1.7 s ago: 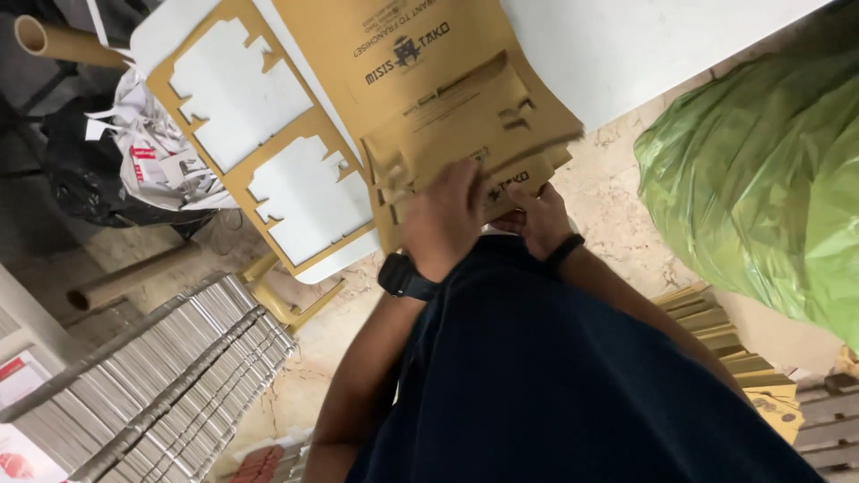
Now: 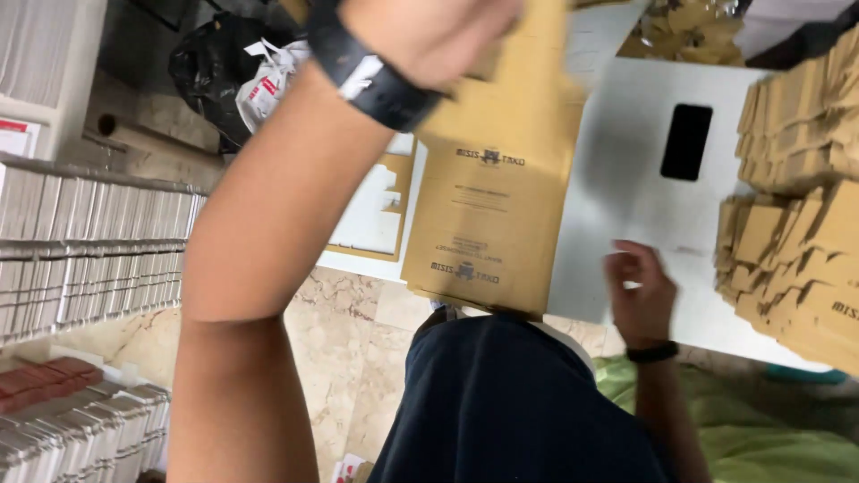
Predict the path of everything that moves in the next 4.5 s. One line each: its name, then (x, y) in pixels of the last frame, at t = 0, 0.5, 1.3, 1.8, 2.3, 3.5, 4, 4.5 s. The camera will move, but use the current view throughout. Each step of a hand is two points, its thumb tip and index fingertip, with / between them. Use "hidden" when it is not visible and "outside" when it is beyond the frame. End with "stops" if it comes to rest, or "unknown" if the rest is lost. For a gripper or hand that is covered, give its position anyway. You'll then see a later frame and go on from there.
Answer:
bunch of printed brown die-cut cardboard sheets: hidden (627, 240) (496, 199) (487, 193) (484, 191) (486, 195) (482, 192) (479, 199)
right hand: (611, 258)/(620, 244) (568, 260)/(588, 278) (531, 242)/(546, 240) (509, 227)/(533, 231) (517, 231)/(540, 237) (425, 272)/(431, 284) (412, 280)/(436, 290) (425, 281)/(434, 290)

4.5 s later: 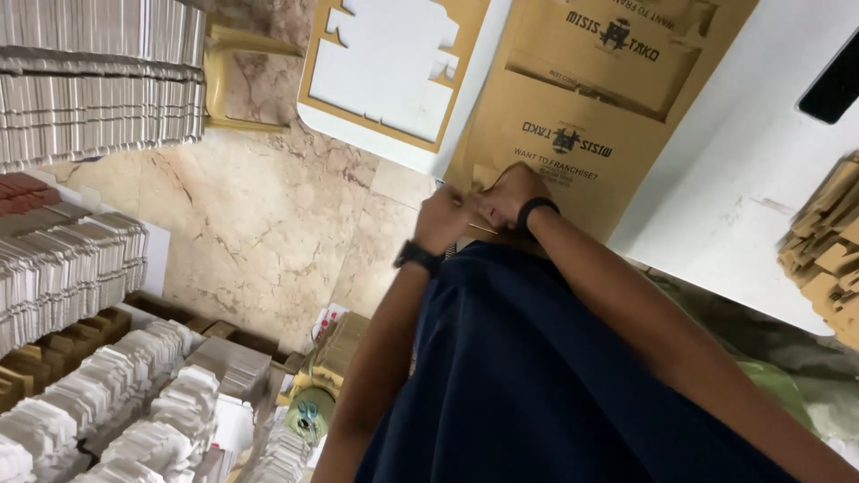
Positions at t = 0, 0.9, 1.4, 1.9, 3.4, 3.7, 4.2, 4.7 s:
bunch of printed brown die-cut cardboard sheets: (584, 101) (581, 91) (586, 94) (587, 99) (582, 85) (584, 90) (593, 83) (595, 70)
left hand: (486, 192)/(468, 196) (445, 190)/(473, 202) (503, 222)/(480, 219) (531, 221)/(523, 230) (501, 97)/(488, 55) (492, 76)/(484, 62) (491, 68)/(488, 57) (499, 69)/(486, 76)
right hand: (483, 197)/(492, 209) (495, 207)/(509, 219) (488, 207)/(517, 221) (498, 203)/(518, 218) (571, 243)/(554, 260) (607, 223)/(605, 238) (551, 115)/(540, 140) (512, 81)/(519, 120)

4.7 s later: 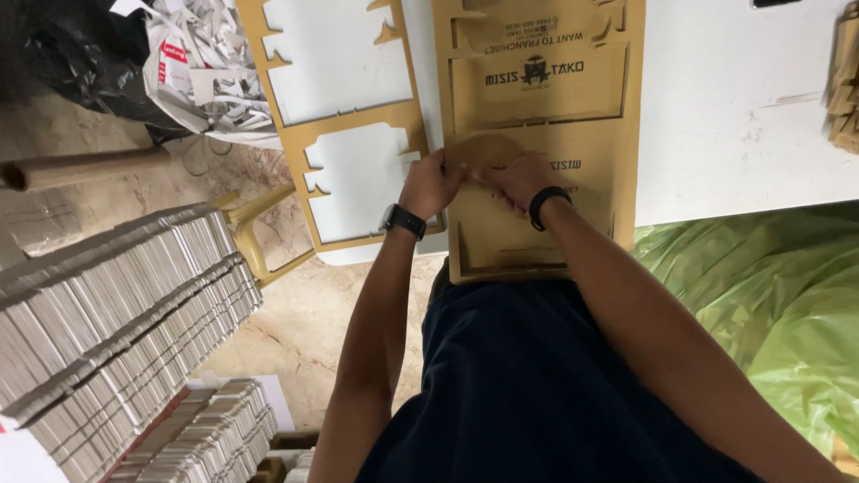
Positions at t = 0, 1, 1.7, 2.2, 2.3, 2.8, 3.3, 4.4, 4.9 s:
left hand: (461, 168)/(453, 175) (476, 173)/(459, 179) (458, 177)/(458, 171) (481, 127)/(460, 145) (480, 123)/(459, 142) (477, 125)/(458, 138) (476, 168)/(460, 169) (496, 202)/(483, 198) (469, 193)/(457, 208)
right hand: (475, 178)/(499, 203) (493, 197)/(510, 204) (498, 180)/(506, 201) (503, 184)/(509, 207) (502, 186)/(507, 207) (504, 182)/(510, 205) (496, 181)/(514, 202) (505, 196)/(520, 203) (504, 213)/(509, 229)

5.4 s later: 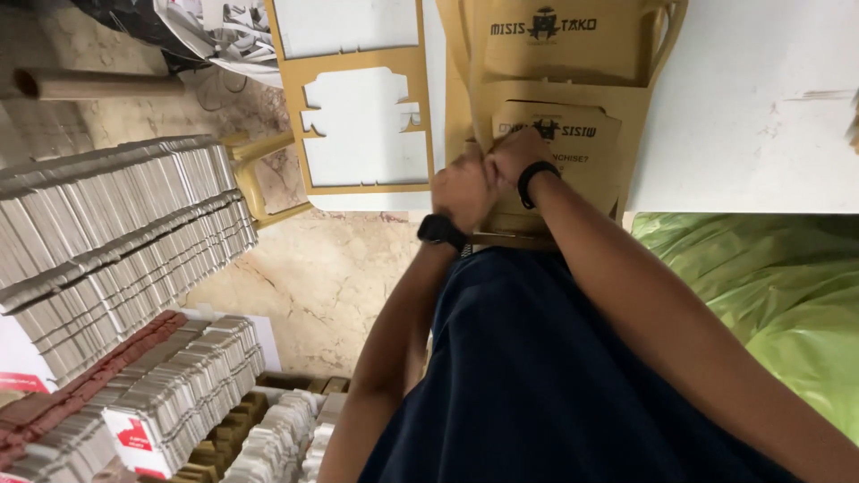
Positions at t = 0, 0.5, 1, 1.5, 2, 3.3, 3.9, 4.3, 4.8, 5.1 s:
left hand: (491, 174)/(474, 162) (483, 188)/(457, 159) (476, 168)/(458, 162) (489, 152)/(480, 134) (484, 168)/(459, 115) (490, 165)/(450, 118) (592, 152)/(513, 96) (600, 149)/(508, 91) (600, 146)/(504, 96) (604, 150)/(501, 98)
right hand: (482, 171)/(494, 180) (491, 199)/(504, 214) (497, 209)/(503, 215) (485, 152)/(493, 166) (496, 161)/(500, 168) (627, 138)/(642, 135) (616, 145)/(622, 138) (614, 144)/(627, 140) (597, 133)/(623, 145) (599, 149)/(630, 156)

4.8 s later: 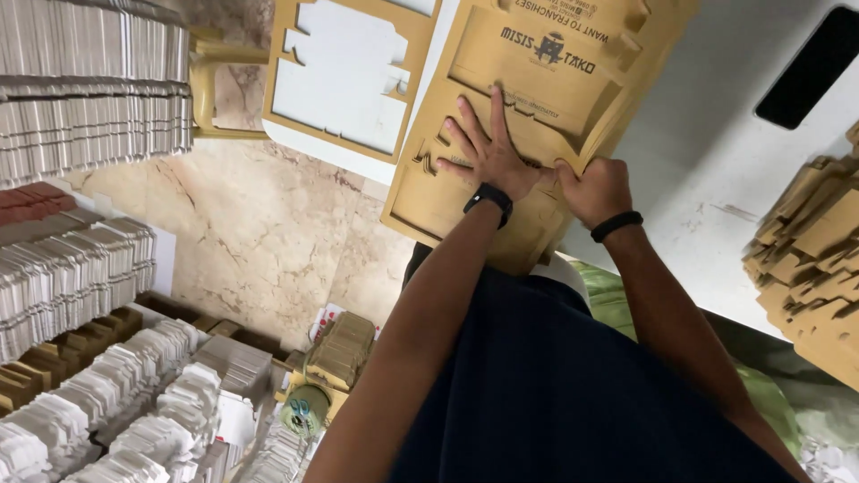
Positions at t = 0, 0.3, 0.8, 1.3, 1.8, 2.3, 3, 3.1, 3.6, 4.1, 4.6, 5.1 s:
left hand: (559, 176)/(493, 90) (560, 181)/(490, 91) (557, 179)/(490, 94) (543, 212)/(502, 115) (542, 212)/(499, 113) (523, 209)/(499, 110) (479, 216)/(532, 148) (504, 236)/(533, 151) (542, 190)/(505, 124) (527, 200)/(513, 122) (527, 184)/(507, 119) (536, 177)/(507, 118)
right hand: (561, 163)/(578, 184) (556, 178)/(579, 195) (556, 190)/(572, 183) (549, 222)/(556, 218) (533, 223)/(548, 231) (537, 228)/(542, 228) (520, 251)/(532, 257) (517, 247)/(531, 258) (527, 225)/(539, 232) (552, 212)/(534, 224) (554, 190)/(569, 205) (554, 182)/(534, 197)

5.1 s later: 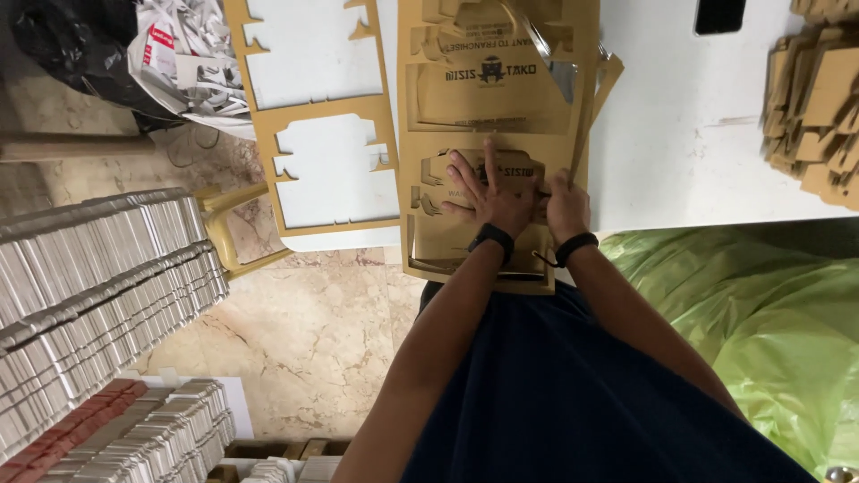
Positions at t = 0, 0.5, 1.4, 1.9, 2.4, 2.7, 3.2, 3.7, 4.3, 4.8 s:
bunch of printed brown die-cut cardboard sheets: (494, 137) (499, 134) (505, 133) (501, 130) (497, 120) stops
bunch of brown cardboard offcut frames: hidden hidden hidden (503, 130) (489, 121) (519, 37) (566, 126) (453, 206) (257, 129) (264, 155)
left hand: (534, 176)/(485, 140) (530, 180)/(483, 137) (534, 184)/(481, 138) (471, 157)/(432, 109) (431, 148)/(413, 94) (440, 52)/outside (475, 173)/(484, 87) (386, 290)/(351, 234) (181, 186)/(119, 138) (208, 185)/(184, 144)
right hand: (553, 172)/(541, 193) (560, 169)/(557, 179) (564, 173)/(573, 189) (576, 160)/(569, 188) (583, 150)/(564, 173) (648, 99)/(621, 107) (675, 141)/(775, 45) (527, 184)/(539, 132) (368, 127)/(349, 59) (337, 170)/(339, 121)

